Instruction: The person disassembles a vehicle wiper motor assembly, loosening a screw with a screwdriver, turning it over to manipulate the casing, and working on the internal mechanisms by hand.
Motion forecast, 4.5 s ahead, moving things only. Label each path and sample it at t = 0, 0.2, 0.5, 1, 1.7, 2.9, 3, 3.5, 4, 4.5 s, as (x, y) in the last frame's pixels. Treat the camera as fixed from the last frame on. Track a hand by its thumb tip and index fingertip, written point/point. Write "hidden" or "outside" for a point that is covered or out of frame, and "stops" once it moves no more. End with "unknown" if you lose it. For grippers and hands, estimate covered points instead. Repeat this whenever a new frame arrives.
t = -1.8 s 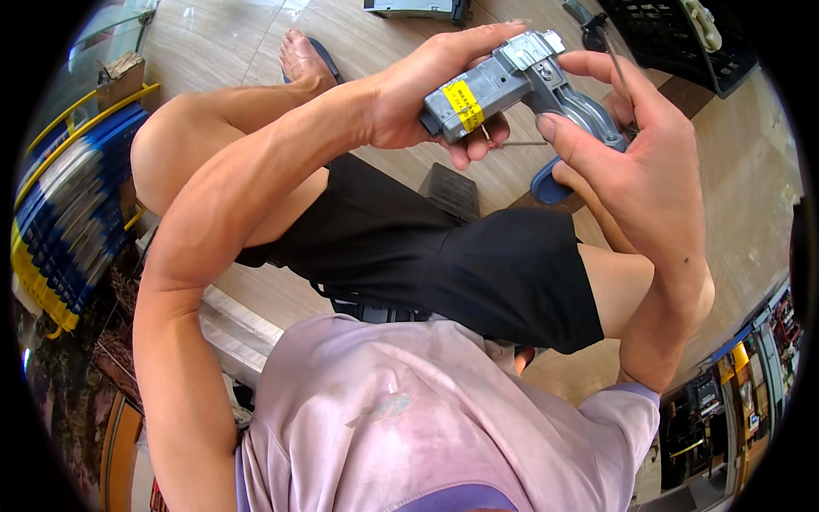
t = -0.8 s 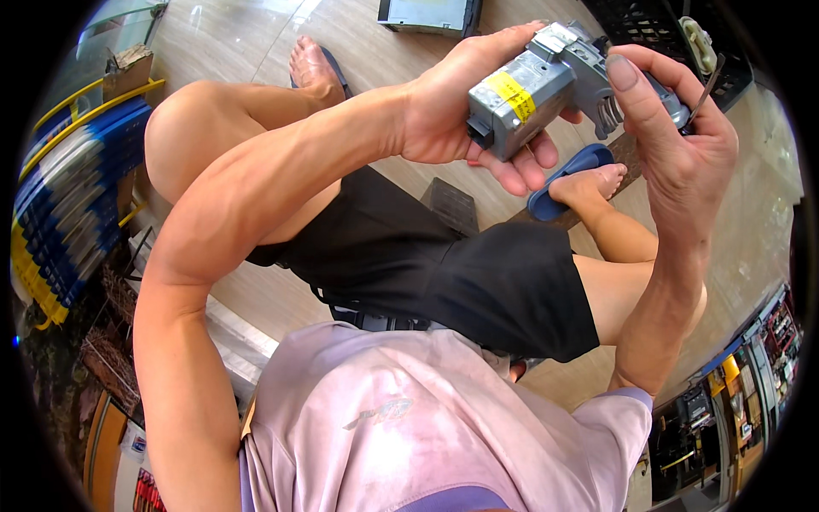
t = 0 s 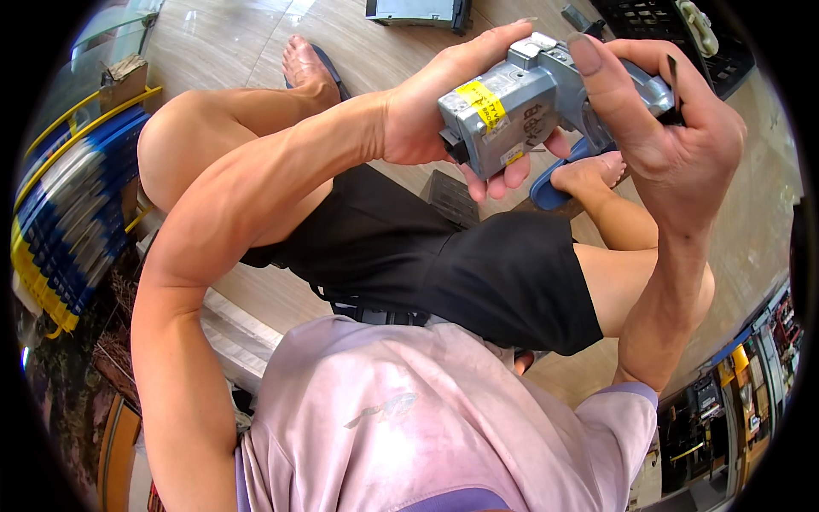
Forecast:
grey metal motor assembly with bracket and yellow label: (535, 95) (530, 93) (524, 94) (530, 111) (531, 80) (520, 114) (519, 116) (518, 126) (509, 135) (502, 136)
green-handled screwdriver: (676, 105) (664, 111) (651, 97) (642, 89) (625, 87) (591, 106) (592, 107) (587, 113) (579, 121) (573, 121)
left hand: (521, 20)/(554, 146) (517, 19)/(550, 127) (514, 26)/(537, 127) (516, 49)/(507, 156) (528, 86)/(546, 37) (529, 170)/(542, 104) (529, 172)/(541, 106) (528, 184)/(534, 116) (518, 190)/(524, 125) (514, 191)/(520, 126)
right hand: (584, 65)/(600, 52) (577, 74)/(594, 54) (570, 62)/(596, 65) (581, 60)/(579, 90) (580, 57)/(577, 88) (547, 86)/(561, 123) (548, 88)/(562, 125) (545, 94)/(557, 132) (537, 104)/(554, 143) (533, 105)/(533, 139)

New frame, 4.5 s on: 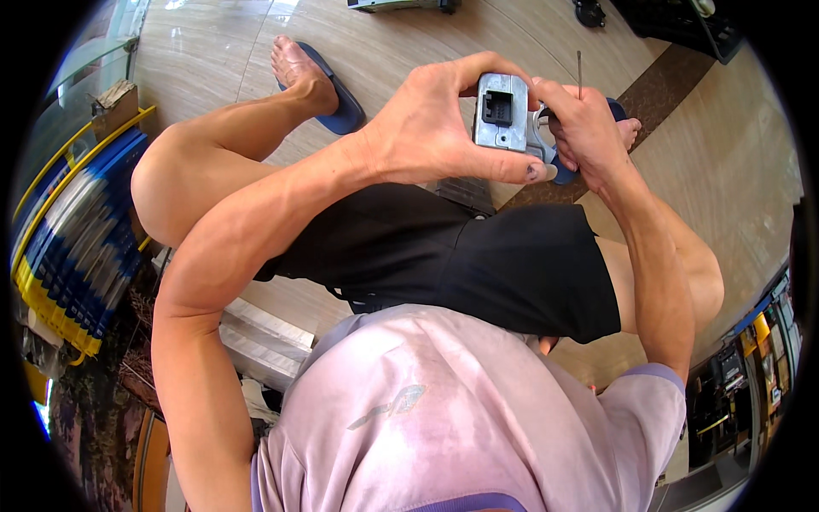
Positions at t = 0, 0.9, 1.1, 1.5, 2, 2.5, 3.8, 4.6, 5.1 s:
grey metal motor assembly with bracket and yellow label: (505, 115) (507, 117) (505, 114) (505, 69) (472, 62) (470, 55) (459, 51) stops
green-handled screwdriver: (580, 93) (581, 94) (581, 91) (616, 71) (597, 84) (610, 84) (614, 86) (604, 84) (601, 87)
right hand: (535, 79)/(540, 115) (535, 82)/(560, 123) (536, 80)/(562, 121) (562, 45)/(572, 89) (522, 82)/(522, 86) (520, 72)/(526, 84) (519, 81)/(532, 90) (511, 84)/(518, 84) (516, 84)/(525, 90)

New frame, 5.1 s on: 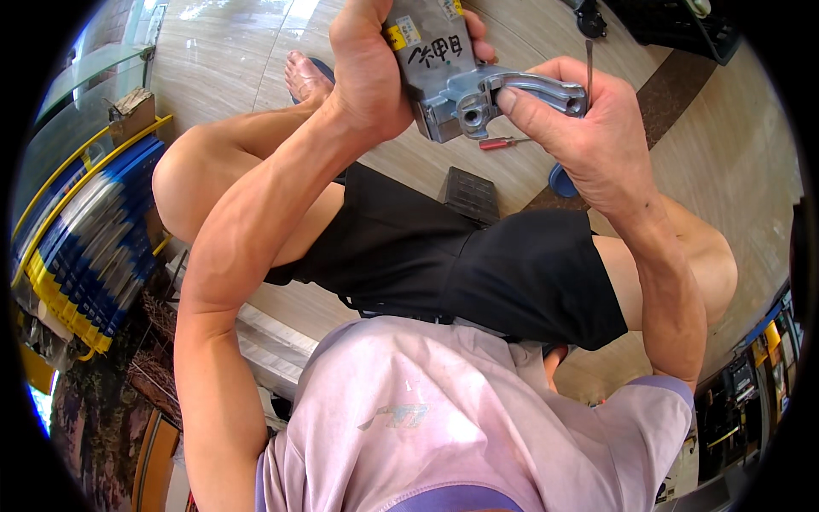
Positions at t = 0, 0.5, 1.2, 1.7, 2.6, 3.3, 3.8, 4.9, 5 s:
grey metal motor assembly with bracket and yellow label: (450, 72) (445, 71) (432, 72) (431, 68) (443, 66) (444, 65) stops
green-handled screwdriver: (589, 96) (583, 86) (569, 77) (570, 74) (581, 82) (557, 82) (565, 96) (556, 97) (555, 98)
right hand: (507, 99)/(517, 103) (500, 97)/(513, 103) (488, 91)/(504, 98) (483, 87)/(500, 92) (501, 84)/(514, 101) (483, 77)/(501, 67) (518, 56)/(504, 75) (518, 53)/(498, 77) (516, 52)/(496, 77)

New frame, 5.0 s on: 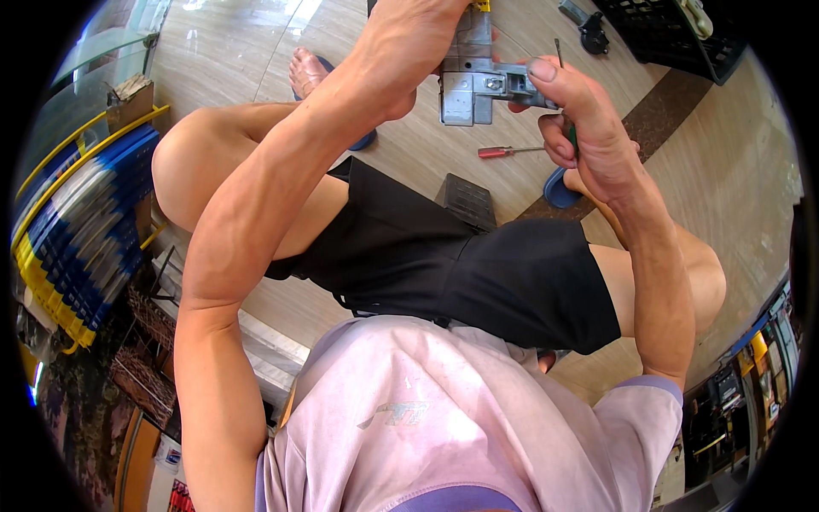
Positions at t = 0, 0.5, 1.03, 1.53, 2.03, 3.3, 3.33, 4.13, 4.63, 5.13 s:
grey metal motor assembly with bracket and yellow label: (470, 65) (468, 65) (468, 66) (467, 67) (466, 68) (483, 72) (485, 70) (545, 96) (569, 103) (547, 109)
green-handled screwdriver: (568, 110) (567, 112) (566, 114) (561, 116) (561, 118) (568, 117) (570, 116) (576, 149) (578, 167) (564, 170)
left hand: outside outside outside outside outside/(494, 0) outside outside (530, 22)/(528, 40) (553, 70)/(529, 75) (520, 63)/(510, 84)
right hand: (538, 65)/(511, 86) (538, 66)/(512, 89) (535, 69)/(516, 93) (531, 73)/(516, 98) (533, 74)/(514, 99) (527, 90)/(515, 94) (530, 89)/(516, 92) (597, 85)/(539, 117) (597, 72)/(539, 112) (571, 79)/(513, 113)

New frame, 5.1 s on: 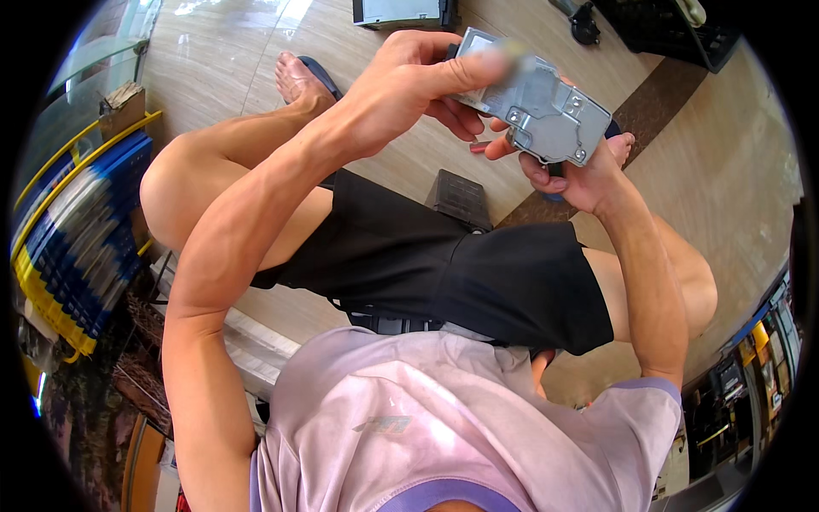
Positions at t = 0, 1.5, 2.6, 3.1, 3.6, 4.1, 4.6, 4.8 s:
grey metal motor assembly with bracket and yellow label: (535, 101) (510, 89) stops
green-handled screwdriver: (555, 164) (583, 120) (581, 121) stops
left hand: (502, 55)/(496, 77) (506, 101)/(486, 61) (493, 111)/(471, 41) stops
right hand: (559, 69)/(501, 107) (520, 114)/(523, 85) (542, 105)/(529, 80) (538, 112)/(528, 81) (539, 100)/(525, 81) (538, 95)/(523, 83) stops

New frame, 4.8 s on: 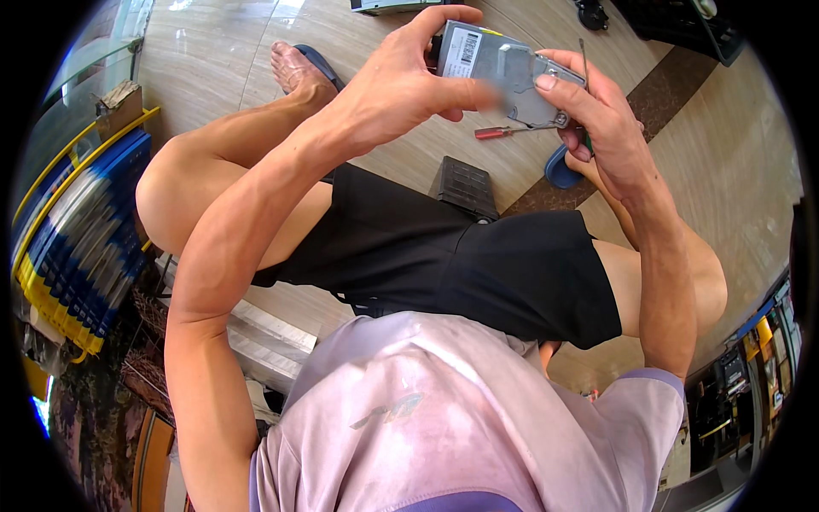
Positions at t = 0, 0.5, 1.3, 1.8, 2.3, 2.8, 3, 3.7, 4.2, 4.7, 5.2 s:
grey metal motor assembly with bracket and yellow label: (509, 76) (512, 76) (514, 78) (518, 78) (524, 63) (537, 33) (534, 21) outside outside outside outside
green-handled screwdriver: (586, 108) (589, 105) (590, 107) (593, 106) (605, 102) (619, 95) (623, 90) (656, 31) (613, 24) (627, 46) (638, 54)
left hand: (498, 98)/(475, 24) (502, 109)/(485, 20) (497, 113)/(487, 21) (499, 112)/(491, 20) (509, 102)/(490, 18) (519, 65)/outside (517, 52)/outside unknown
right hand: (544, 80)/(532, 66) (538, 86)/(533, 67) (540, 86)/(536, 68) (544, 78)/(534, 67) (565, 48)/(550, 74) (586, 13)/(558, 50) (594, 0)/(557, 40) unknown

